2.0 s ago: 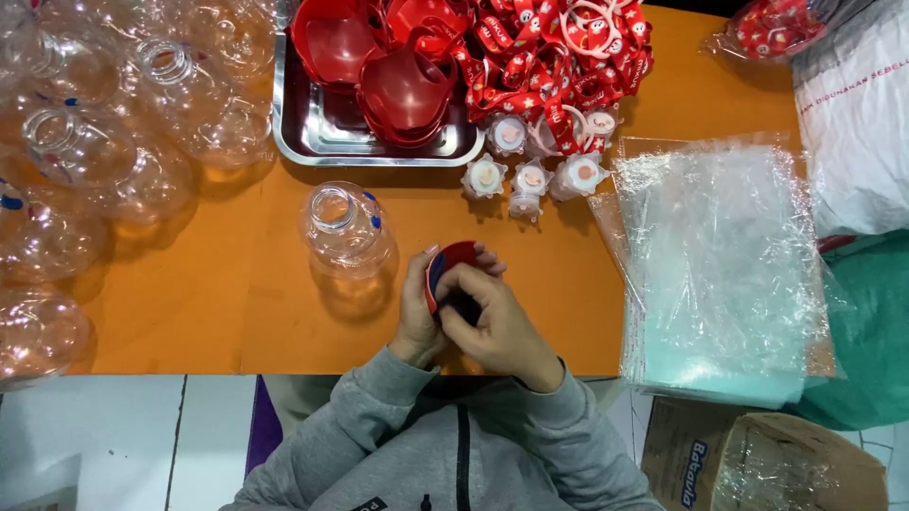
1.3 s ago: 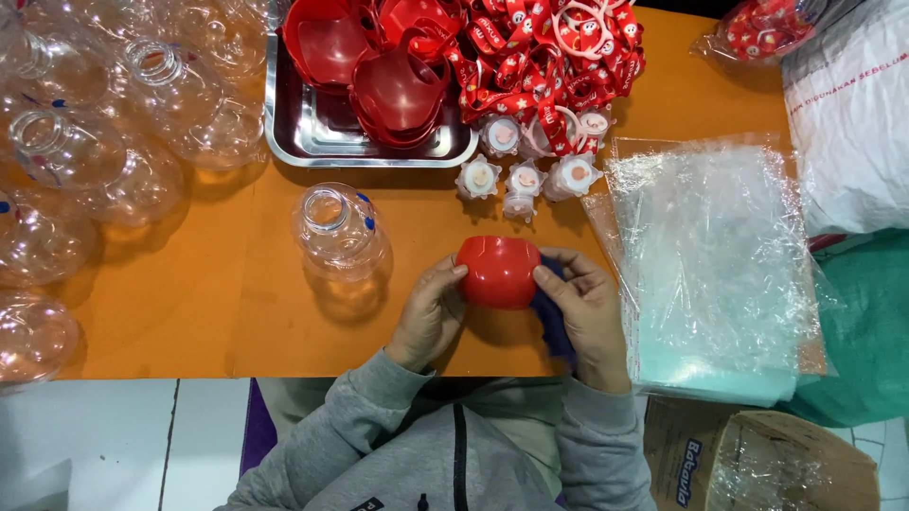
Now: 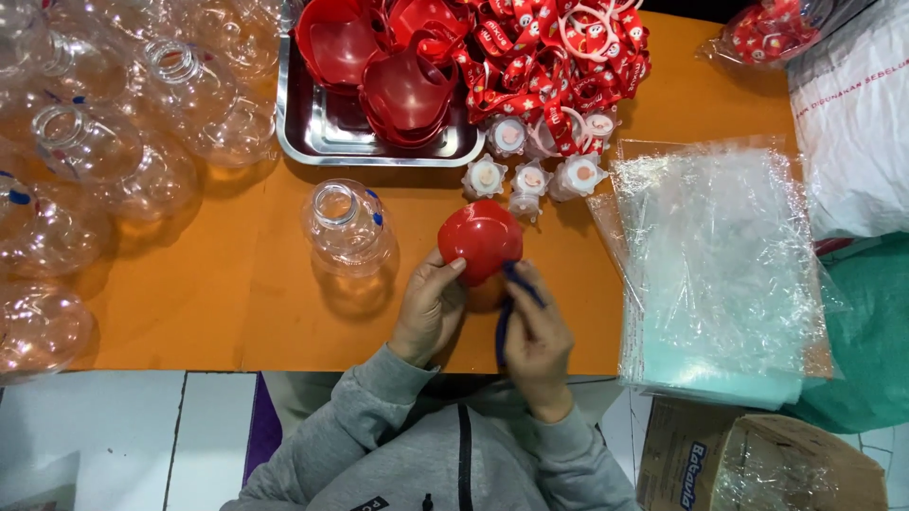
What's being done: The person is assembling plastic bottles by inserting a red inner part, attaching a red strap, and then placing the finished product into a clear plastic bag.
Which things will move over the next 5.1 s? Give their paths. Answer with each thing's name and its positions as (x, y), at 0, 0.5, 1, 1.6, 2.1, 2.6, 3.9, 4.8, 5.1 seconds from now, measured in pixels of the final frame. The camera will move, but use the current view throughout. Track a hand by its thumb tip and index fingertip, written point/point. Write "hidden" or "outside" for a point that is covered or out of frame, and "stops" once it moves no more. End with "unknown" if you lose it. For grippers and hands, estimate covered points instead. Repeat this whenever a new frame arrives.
red plastic shell: (480, 240) (478, 264) (471, 310) (454, 318) (456, 341) (421, 299) (421, 299) (418, 308) (427, 302)
dark blue cloth: (511, 301) (522, 279) stops
clear plastic bottle: (348, 227) (348, 227) (348, 227) (348, 227) (348, 227) (374, 236) (407, 245) (412, 256) (416, 257)
left hand: (463, 255)/(472, 229) (458, 288)/(466, 240) (443, 318)/(449, 296) (450, 318)/(474, 295) (335, 281)/(283, 190) (414, 252)/(350, 211) (419, 277)/(379, 212) (405, 282)/(383, 221) (409, 288)/(393, 224)
right hand: (521, 302)/(508, 280) (530, 299)/(547, 276) (491, 325)/(487, 298) (521, 320)/(502, 311) (483, 291)/(465, 274) (454, 272)/(452, 243) (446, 258)/(440, 235) (465, 249)/(442, 248) (463, 252)/(442, 244)

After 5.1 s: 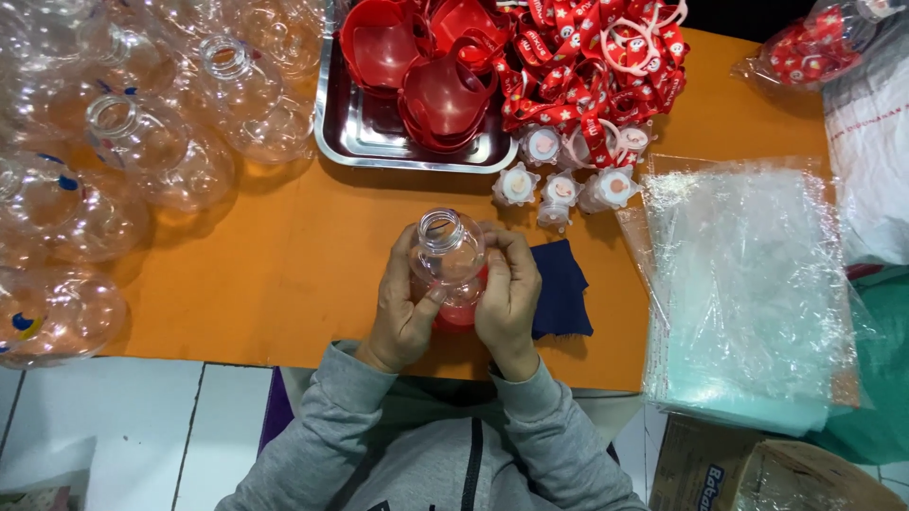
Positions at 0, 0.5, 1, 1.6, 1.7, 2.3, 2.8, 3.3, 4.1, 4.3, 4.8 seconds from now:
red plastic shell: (457, 305) (450, 299) (453, 309) (445, 300) (443, 305) (460, 320) (461, 320) (461, 321) (449, 290) (470, 277) (443, 239)
clear plastic bottle: (449, 260) (431, 249) (450, 256) (418, 244) (424, 246) (429, 263) (432, 264) (433, 267) (467, 275) (480, 277) (452, 254)
left hand: (440, 290)/(426, 226) (428, 281)/(386, 217) (452, 293)/(441, 252) (417, 269)/(418, 241) (424, 277)/(421, 244) (421, 291)/(420, 252) (419, 300)/(422, 246) (438, 298)/(429, 255) (467, 305)/(441, 243) (452, 329)/(426, 244) (452, 290)/(400, 220)
right hand: (495, 257)/(475, 249) (493, 257)/(480, 237) (478, 289)/(479, 265) (465, 302)/(480, 281) (469, 303)/(484, 293) (492, 277)/(497, 311) (492, 272)/(498, 305) (490, 271)/(493, 306) (428, 309)/(482, 242) (448, 320)/(478, 235) (425, 299)/(465, 220)

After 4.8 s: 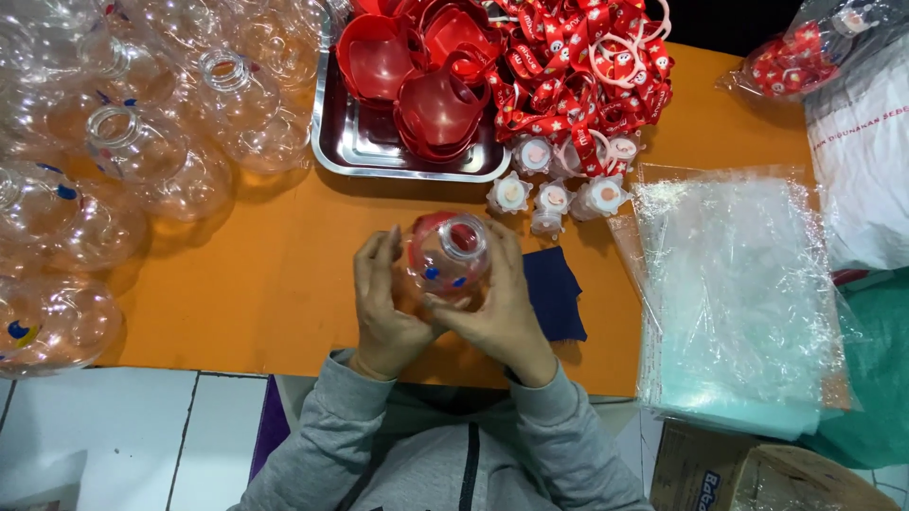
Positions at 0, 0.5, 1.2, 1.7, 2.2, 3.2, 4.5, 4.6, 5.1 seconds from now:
red plastic shell: (440, 244) (420, 246) (419, 241) (427, 235) (424, 222) (423, 217) (440, 217) stops
clear plastic bottle: (449, 258) (413, 260) (429, 248) (431, 245) (428, 232) (428, 228) (448, 225) stops
red strap with pink ring: hidden hidden hidden hidden hidden (611, 65) (748, 318) (684, 374) (528, 337)
left hand: (449, 295)/(398, 226) (441, 305)/(392, 220) (433, 310)/(393, 208) (438, 310)/(386, 213) (443, 287)/(389, 213) (432, 282)/(375, 207) (498, 394)/(483, 311) (552, 372)/(531, 244) (504, 285)/(500, 316)
right hand: (422, 303)/(462, 226) (422, 308)/(429, 214) (421, 295)/(451, 208) (425, 297)/(451, 210) (442, 307)/(473, 234) (615, 90)/(622, 77) outside/(842, 93) (768, 259)/(696, 235) (590, 272)/(573, 268)

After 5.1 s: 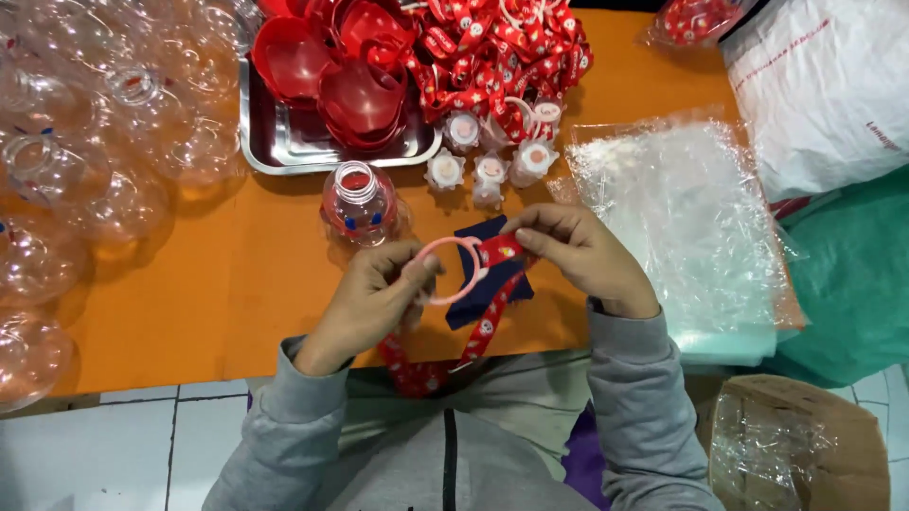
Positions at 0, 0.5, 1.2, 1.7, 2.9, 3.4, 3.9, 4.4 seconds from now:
red strap with pink ring: (466, 301) (460, 295) (527, 230) (485, 258) (475, 270) (476, 262) (386, 249) (388, 265)
left hand: (432, 254)/(436, 285) (453, 239)/(471, 242) (369, 322)/(374, 345) (271, 359)/(306, 357) (378, 349)/(384, 280) (421, 234)/(418, 270) (188, 217)/(208, 251) (201, 224)/(234, 245)
right hand: (516, 230)/(501, 229) (495, 301)/(471, 275) (735, 120)/(724, 153) (683, 145)/(667, 161) (572, 188)/(554, 203) (565, 187)/(555, 193) (570, 196)/(556, 202) (600, 175)/(533, 215)

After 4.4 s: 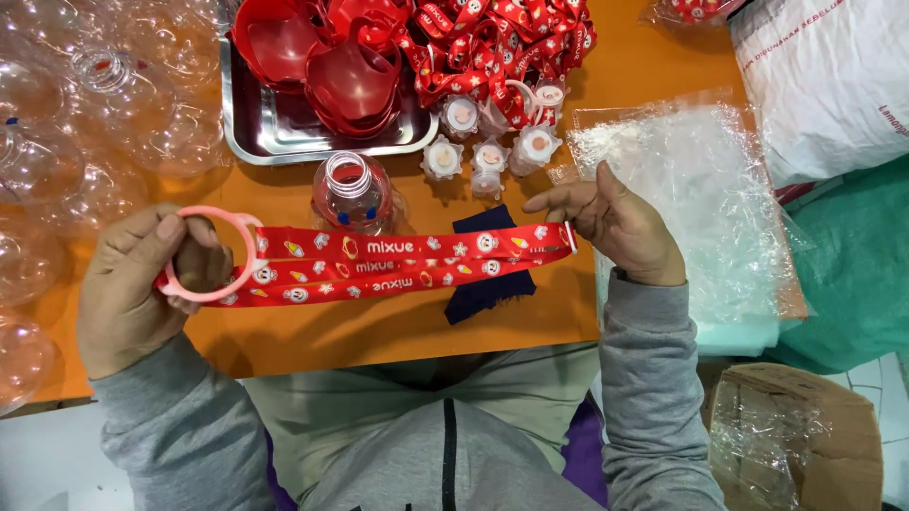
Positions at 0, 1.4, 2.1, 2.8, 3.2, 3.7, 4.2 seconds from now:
red strap with pink ring: (381, 261) (416, 276) (408, 291) (367, 290) (363, 293) (373, 294) (372, 294)
left hand: (177, 222)/(214, 243) (291, 278)/(332, 243) (380, 304)/(410, 271) (326, 202)/(320, 212) (308, 171)/(320, 178) (320, 179)/(329, 180) (314, 178)/(329, 192)
right hand: (604, 164)/(533, 206) (534, 254)/(538, 245) (486, 284)/(486, 217) (378, 188)/(388, 205) (353, 165)/(362, 174) (370, 161)/(373, 175) (376, 174)/(382, 198)

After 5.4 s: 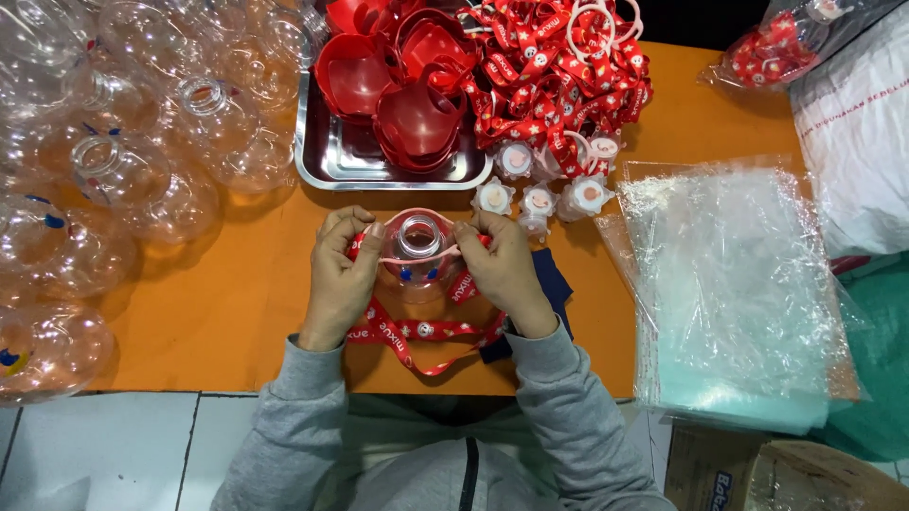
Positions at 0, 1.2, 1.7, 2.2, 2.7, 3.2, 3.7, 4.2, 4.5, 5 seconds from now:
red plastic shell: (418, 241) (418, 241) (418, 241) (409, 257) (421, 246) (426, 246) (424, 264) stops
red strap with pink ring: (423, 328) (426, 328) (421, 328) (400, 325) (401, 325) (398, 324) (412, 314) (445, 284) (446, 291) (442, 301)
left hand: (379, 226)/(376, 250) (388, 233)/(384, 261) (381, 234)/(381, 265) (390, 278)/(383, 263) (376, 276)/(384, 256) (378, 254)/(382, 261) (357, 247)/(361, 239) (301, 247)/(310, 214) (328, 277)/(329, 227) (324, 281)/(350, 239)
right hand: (460, 231)/(459, 252) (460, 241)/(462, 259) (478, 227)/(471, 260) (397, 317)/(428, 229) (410, 291)/(446, 225) (421, 288)/(454, 221) (469, 300)/(493, 230) (597, 266)/(607, 249) (594, 269)/(603, 254) (560, 275)/(566, 259)

